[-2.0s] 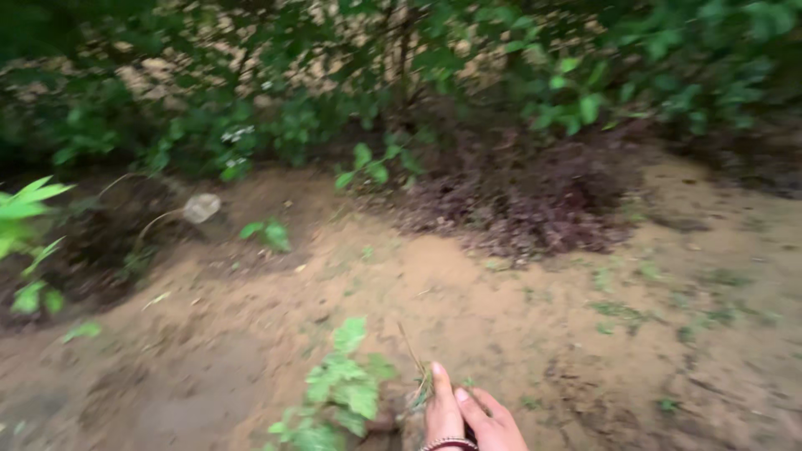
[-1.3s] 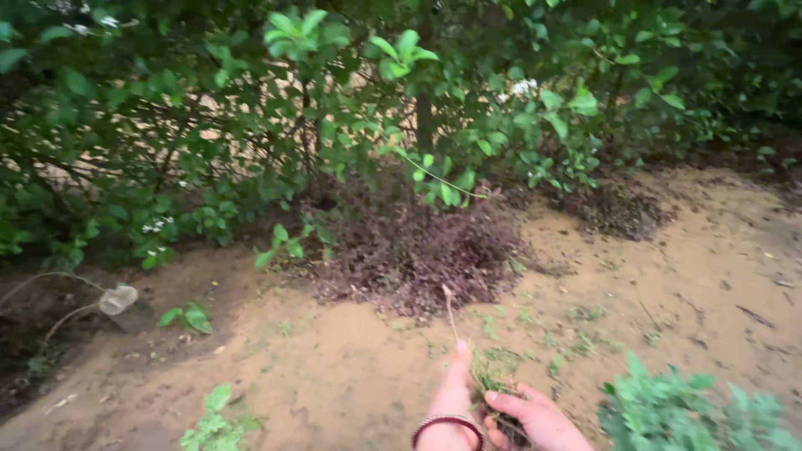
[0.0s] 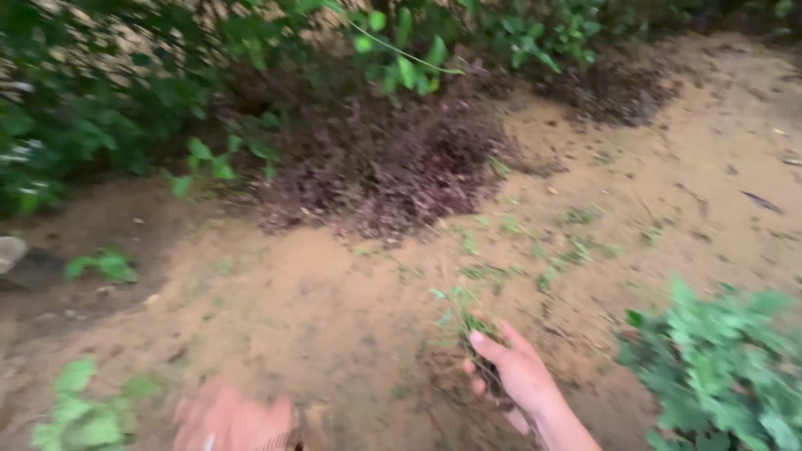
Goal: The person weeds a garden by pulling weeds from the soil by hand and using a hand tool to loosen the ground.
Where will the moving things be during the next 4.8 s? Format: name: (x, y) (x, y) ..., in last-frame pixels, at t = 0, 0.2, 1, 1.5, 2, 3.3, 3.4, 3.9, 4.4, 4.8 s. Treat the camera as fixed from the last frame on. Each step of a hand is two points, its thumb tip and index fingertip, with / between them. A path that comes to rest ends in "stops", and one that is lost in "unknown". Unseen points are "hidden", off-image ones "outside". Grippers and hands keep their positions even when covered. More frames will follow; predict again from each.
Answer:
hand hoe with wooden handle: (305, 428) (305, 428) (487, 267) (801, 214) (709, 118) (627, 233) (616, 241) (593, 274) (600, 258) (578, 283)
bunch of green weeds: (476, 341) (442, 338) (497, 282) (695, 154) (729, 92) (667, 208) (657, 209) (611, 251) (632, 229) (604, 248)
left hand: (268, 368)/(246, 368) (267, 384)/(251, 387) (501, 280)/(475, 269) (678, 164)/(601, 158) (570, 170)/(557, 178) (573, 277)/(561, 246) (570, 279)/(563, 251) (546, 292)/(547, 292) (523, 283)/(524, 281) (525, 311)/(535, 310)
right hand: (472, 333)/(472, 322) (434, 329)/(427, 341) (467, 299)/(477, 257) (644, 196)/(669, 162) (681, 102)/(696, 103) (645, 219)/(648, 226) (634, 220)/(636, 226) (590, 262)/(586, 275) (602, 239)/(608, 249) (579, 262)/(579, 272)

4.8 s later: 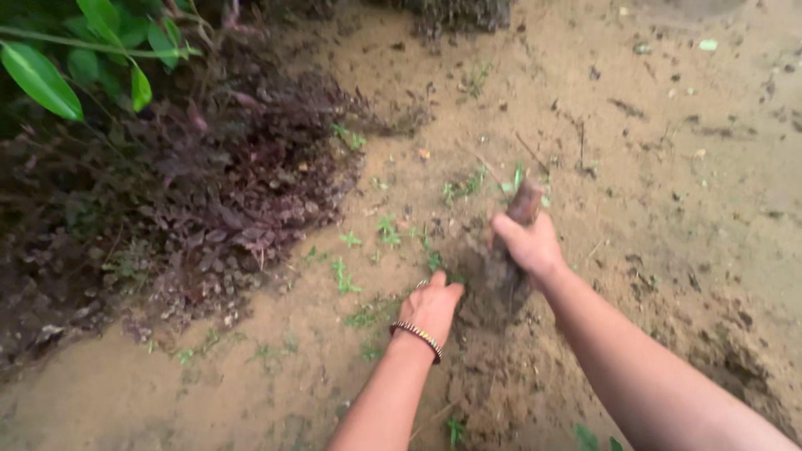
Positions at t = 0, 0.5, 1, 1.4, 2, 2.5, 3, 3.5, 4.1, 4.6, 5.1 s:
hand hoe with wooden handle: (501, 261) (496, 275) (467, 176) (439, 190) (440, 212) (407, 209) (424, 264) (393, 249) stops
bunch of green weeds: (518, 194) (500, 210) (510, 116) (468, 137) (437, 148) (427, 153) (433, 219) (423, 172) (359, 292) (379, 200) (345, 248)
left hand: (449, 299)/(460, 292) (429, 305)/(439, 302) (394, 239)/(395, 229) (403, 261)/(402, 238) (374, 254)/(376, 245) (366, 264)/(369, 265) (386, 302)/(381, 302) (377, 291)/(366, 292) (339, 313)/(332, 313) (331, 257)/(320, 259) (340, 268)/(330, 261)
right hand: (494, 220)/(496, 230) (480, 238)/(485, 240) (479, 132)/(493, 141) (452, 157)/(456, 165) (433, 181)/(439, 178) (416, 185)/(418, 190) (423, 240)/(425, 247) (416, 194)/(424, 182) (374, 321)/(380, 301) (366, 228)/(378, 219) (367, 257)/(367, 241)

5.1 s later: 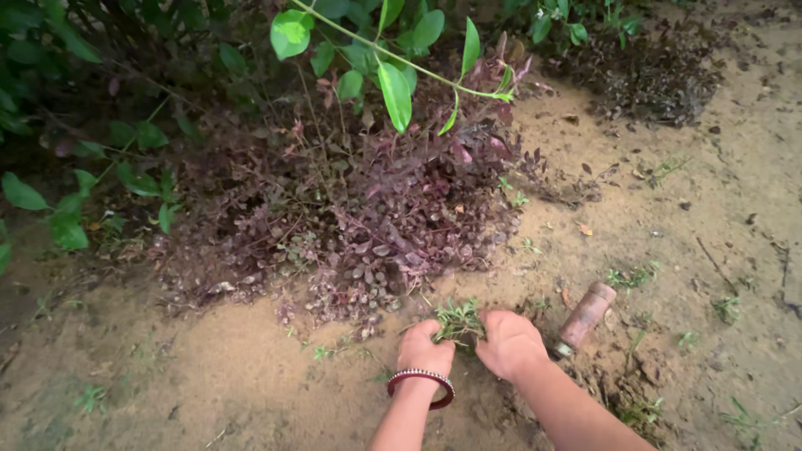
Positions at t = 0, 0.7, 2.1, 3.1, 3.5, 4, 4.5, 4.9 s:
bunch of green weeds: (460, 323) (493, 359) (640, 420) (604, 341) (598, 341) (604, 349) (608, 348) (566, 296)
left hand: (450, 343)/(438, 329) (505, 342)/(498, 331) (646, 426)/(630, 418) (621, 347)/(611, 346) (617, 349)/(610, 346) (622, 357)/(615, 357) (633, 368)/(610, 372) (579, 303)/(568, 320)
right hand: (482, 342)/(485, 324) (562, 391)/(546, 363) outside (627, 324)/(612, 303) (619, 349)/(610, 335) (639, 380)/(650, 378) (630, 447)/(633, 415) (611, 315)/(603, 303)

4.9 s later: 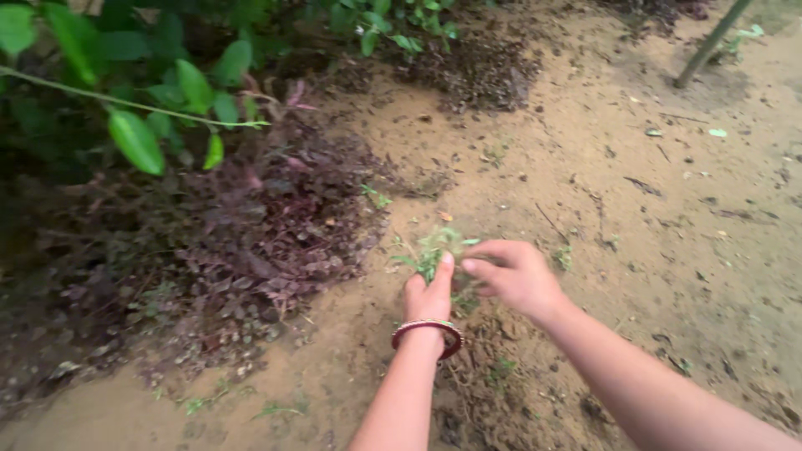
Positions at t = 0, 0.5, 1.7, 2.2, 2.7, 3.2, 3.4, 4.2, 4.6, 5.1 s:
bunch of green weeds: (439, 261) (394, 285) (325, 398) (236, 367) (263, 372) (188, 381) (212, 365) (196, 380) (187, 359) (173, 370)
left hand: (448, 264)/(447, 281) (404, 291)/(389, 300) (308, 407)/(313, 395) (252, 377)/(238, 379) (253, 392)/(258, 389) (199, 393)/(188, 400) (212, 384)/(198, 379) (186, 379)/(211, 366) (123, 371)/(171, 363) (103, 431)/(100, 424)
right hand: (469, 265)/(463, 257) (439, 290)/(429, 285) (356, 397)/(352, 394) (339, 380)/(339, 378) (332, 384)/(332, 382) (319, 390)/(319, 391) (326, 390)/(327, 391) (222, 371)/(226, 359) (187, 364)/(190, 358) (166, 374)/(171, 369)

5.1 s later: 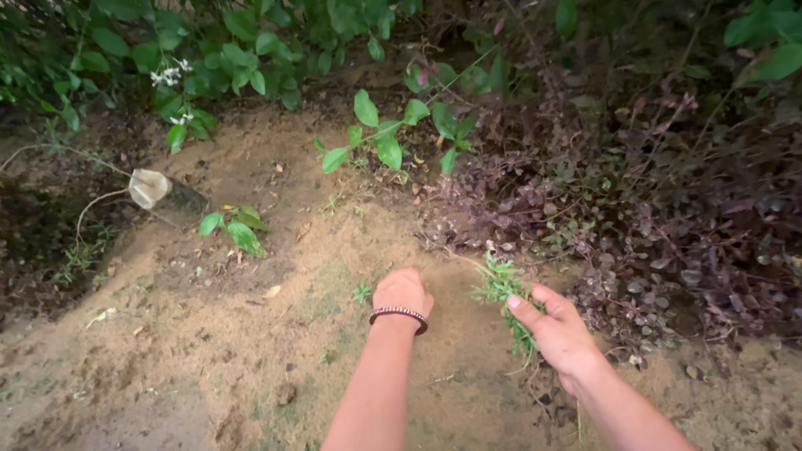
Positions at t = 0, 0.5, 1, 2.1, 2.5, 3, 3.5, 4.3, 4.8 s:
bunch of green weeds: (511, 301) (530, 320) (638, 311) hidden hidden hidden hidden outside hidden
left hand: (419, 288)/(417, 279) (408, 283)/(408, 287) (630, 322)/(633, 334) outside outside unknown
right hand: (512, 302)/(504, 295) (529, 316)/(520, 314) (642, 340)/(646, 319) unknown

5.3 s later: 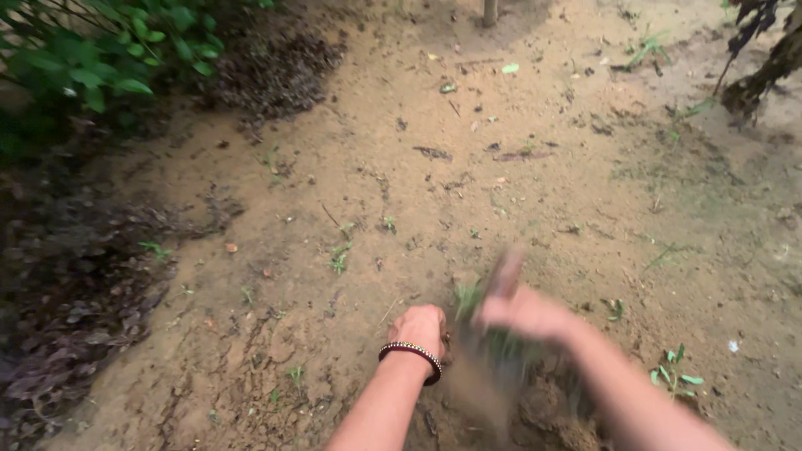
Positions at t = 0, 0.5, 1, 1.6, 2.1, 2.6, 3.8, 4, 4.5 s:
hand hoe with wooden handle: (491, 332) (501, 271) (462, 261) (473, 230) (473, 230) (473, 230) (623, 238) (657, 291) (747, 338)
bunch of green weeds: (495, 319) (524, 263) (492, 275) (550, 257) (684, 297) (656, 274) (643, 247) (662, 268) (747, 301)
left hand: (428, 342)/(435, 335) (344, 259)/(346, 240) (353, 259)/(349, 262) (534, 236)/(533, 252) (695, 274)/(671, 294) (602, 256)/(568, 237) (616, 273)/(613, 204) (645, 331)/(624, 245) (707, 354)/(694, 306)
right hand: (480, 317)/(475, 318) (509, 255)/(510, 263) (481, 244)/(507, 273) (546, 230)/(536, 247) (667, 294)/(676, 289) (646, 256)/(632, 263) (658, 213)/(623, 228) (711, 241)/(662, 237) (771, 271)/(727, 279)

